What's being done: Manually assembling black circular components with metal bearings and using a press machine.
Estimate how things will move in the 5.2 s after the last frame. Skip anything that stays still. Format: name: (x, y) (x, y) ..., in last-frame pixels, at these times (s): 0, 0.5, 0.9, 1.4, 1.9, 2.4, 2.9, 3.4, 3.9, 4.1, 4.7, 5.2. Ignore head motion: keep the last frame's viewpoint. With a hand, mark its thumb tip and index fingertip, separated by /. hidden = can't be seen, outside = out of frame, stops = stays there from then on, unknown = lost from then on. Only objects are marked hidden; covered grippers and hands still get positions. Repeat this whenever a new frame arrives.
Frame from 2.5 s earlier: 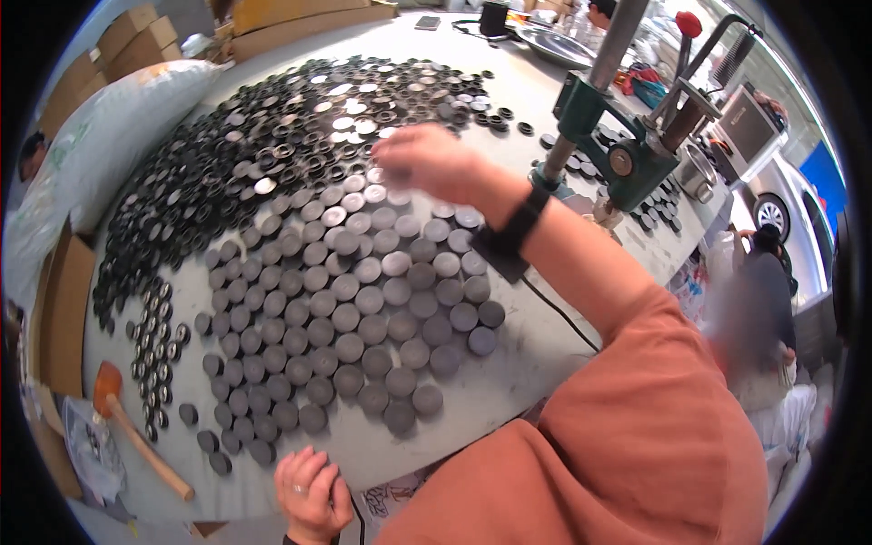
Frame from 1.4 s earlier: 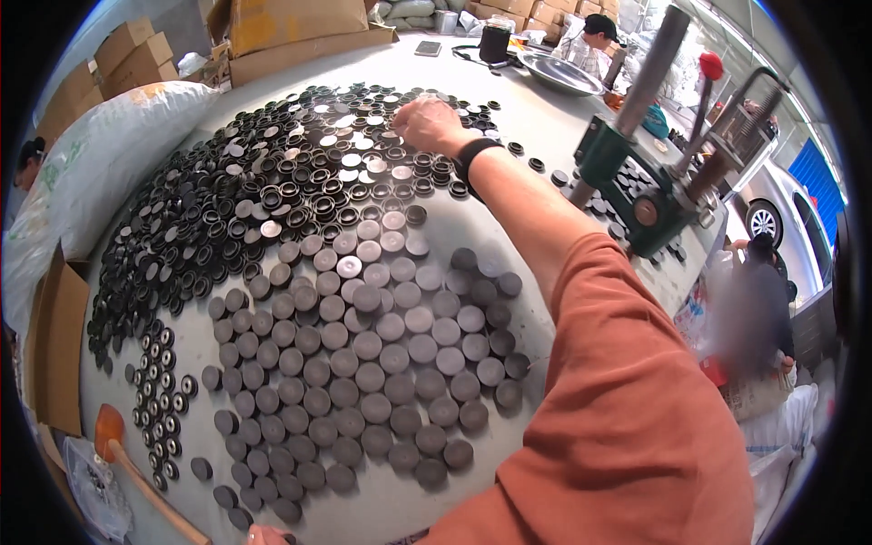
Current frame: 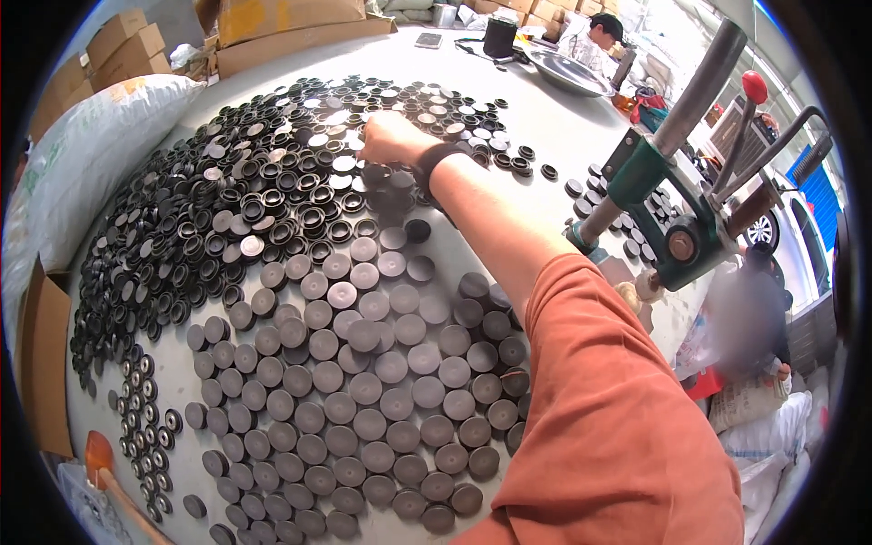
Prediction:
black round cap: hidden hidden hidden hidden (192, 470) (166, 391) (176, 407) (163, 462) (171, 450) stops
black round cap: hidden hidden hidden outside outside outside outside outside outside (148, 459) (167, 425) (158, 488)
left hand: outside outside outside outside outside (208, 542)/outside (209, 543)/outside outside/(210, 544) outside outside outside outside/(194, 538)
right hand: (368, 150)/(374, 149) (247, 342)/(266, 338) outside outside (220, 490)/(206, 465) (174, 387)/(163, 382) (195, 406)/(171, 398) (188, 469)/(167, 458) outside/(204, 543) (173, 469)/(156, 444) (178, 421)/(176, 410) (194, 542)/(187, 526)

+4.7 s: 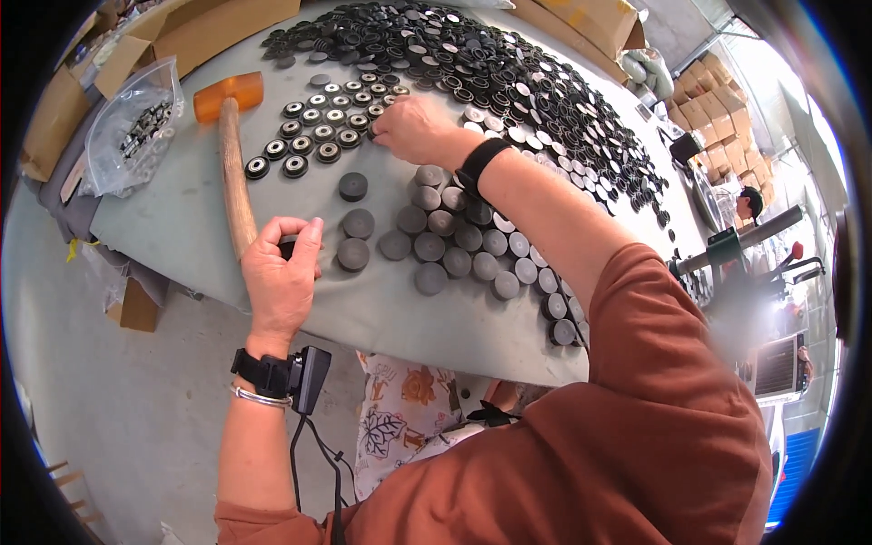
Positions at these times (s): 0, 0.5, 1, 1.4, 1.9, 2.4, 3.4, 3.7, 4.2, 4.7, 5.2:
black round cap: (289, 245) (294, 251) (349, 137) (347, 141) (370, 138) (370, 138) (370, 138) (370, 138) (370, 138) (370, 138) hidden
black round cap: hidden hidden (313, 255) (311, 251) (301, 238) (330, 151) hidden hidden hidden (352, 132) (356, 145)
black round cap: hidden hidden hidden hidden (304, 270) (307, 268) (295, 170) (290, 167) (293, 169) (336, 153) (339, 154)
left hand: (317, 225)/(316, 237) (274, 211)/(301, 211) (313, 219)/(313, 210) (309, 219)/(312, 213) (277, 208)/(290, 202) (308, 213)/(309, 209) (258, 212)/(276, 197) (297, 214)/(303, 207) (308, 219)/(308, 215) (315, 198)/(310, 172) (327, 189)/(326, 157)
right hand: (383, 141)/(382, 137) (308, 209)/(310, 196) (370, 141)/(368, 141) (374, 152)/(368, 149) (307, 224)/(311, 218) (336, 143)/(342, 146) (307, 185)/(307, 175) (298, 157)/(307, 157) (302, 161)/(307, 162) (382, 110)/(381, 98) (374, 166)/(356, 147)

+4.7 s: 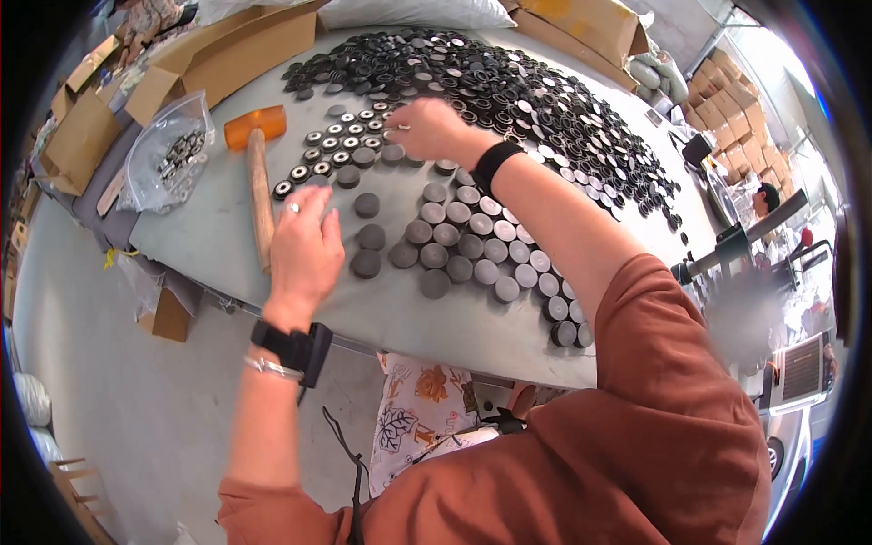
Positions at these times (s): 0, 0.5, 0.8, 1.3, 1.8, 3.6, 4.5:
black round cap: (364, 157) (369, 168) (389, 183) (391, 183) (391, 183) hidden hidden
black round cap: (347, 176) (352, 176) (381, 220) (399, 197) (399, 197) hidden hidden
left hand: (331, 214)/(326, 193) (343, 208)/(342, 179) (382, 231)/(374, 197) (267, 249)/(252, 209) (329, 149)/(333, 117) (563, 398)/(610, 375) (561, 397)/(591, 376)
right hand: (388, 135)/(388, 125) (385, 186)/(369, 169) (411, 192)/(396, 166) (581, 221)/(571, 208) unknown

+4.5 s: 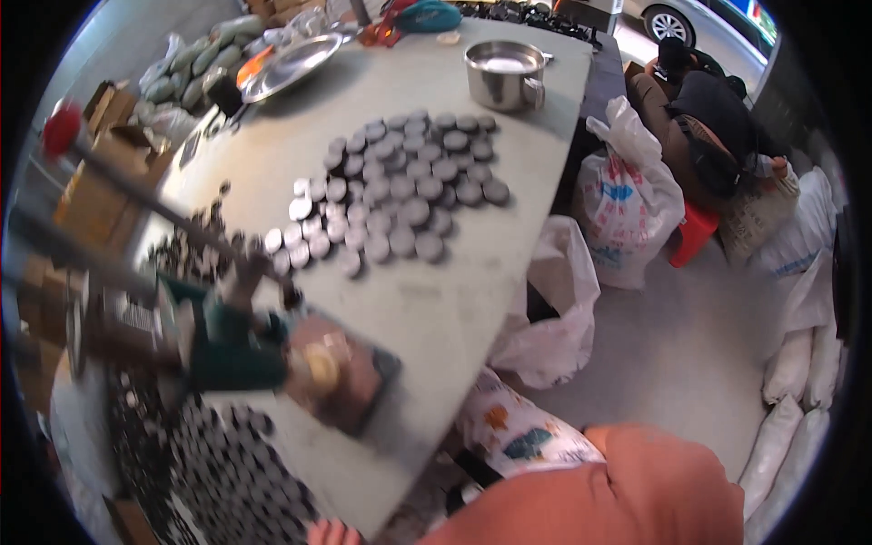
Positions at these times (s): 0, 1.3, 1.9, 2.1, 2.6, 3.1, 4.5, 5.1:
green manual press machine: (232, 347) (232, 347) (232, 347) (232, 347) (250, 308) (226, 378) (208, 392) (205, 396)

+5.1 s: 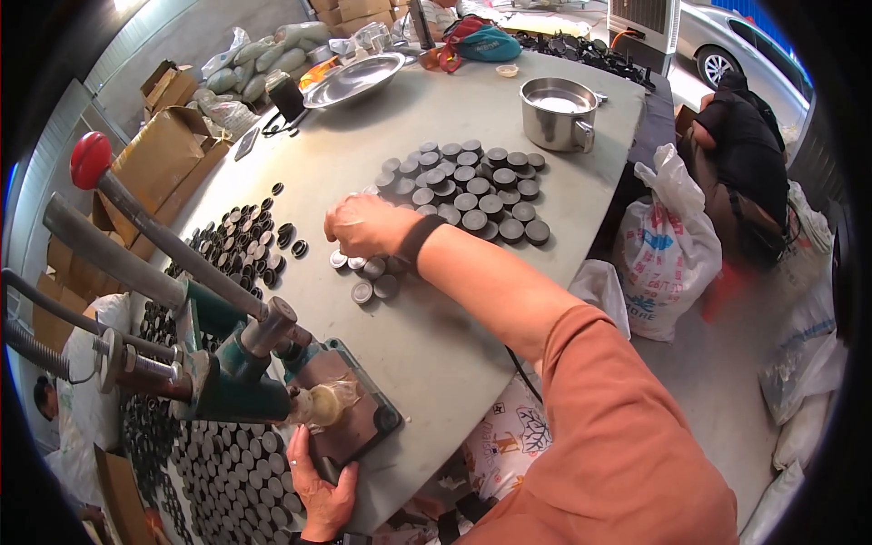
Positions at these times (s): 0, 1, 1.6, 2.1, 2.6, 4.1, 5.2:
black round component: (339, 259) (333, 258) (394, 453) (368, 448) (341, 530) outside hidden
left hand: (349, 469)/(304, 429) (350, 467)/(306, 429) (372, 452)/(401, 429) (347, 449)/(374, 433) (328, 528)/(347, 516) outside unknown
right hand: (345, 253)/(336, 246) (348, 271)/(334, 246) (419, 448)/(399, 428) (406, 426)/(405, 398) (332, 296)/(328, 282) (456, 412)/(447, 399) (542, 232)/(554, 211)

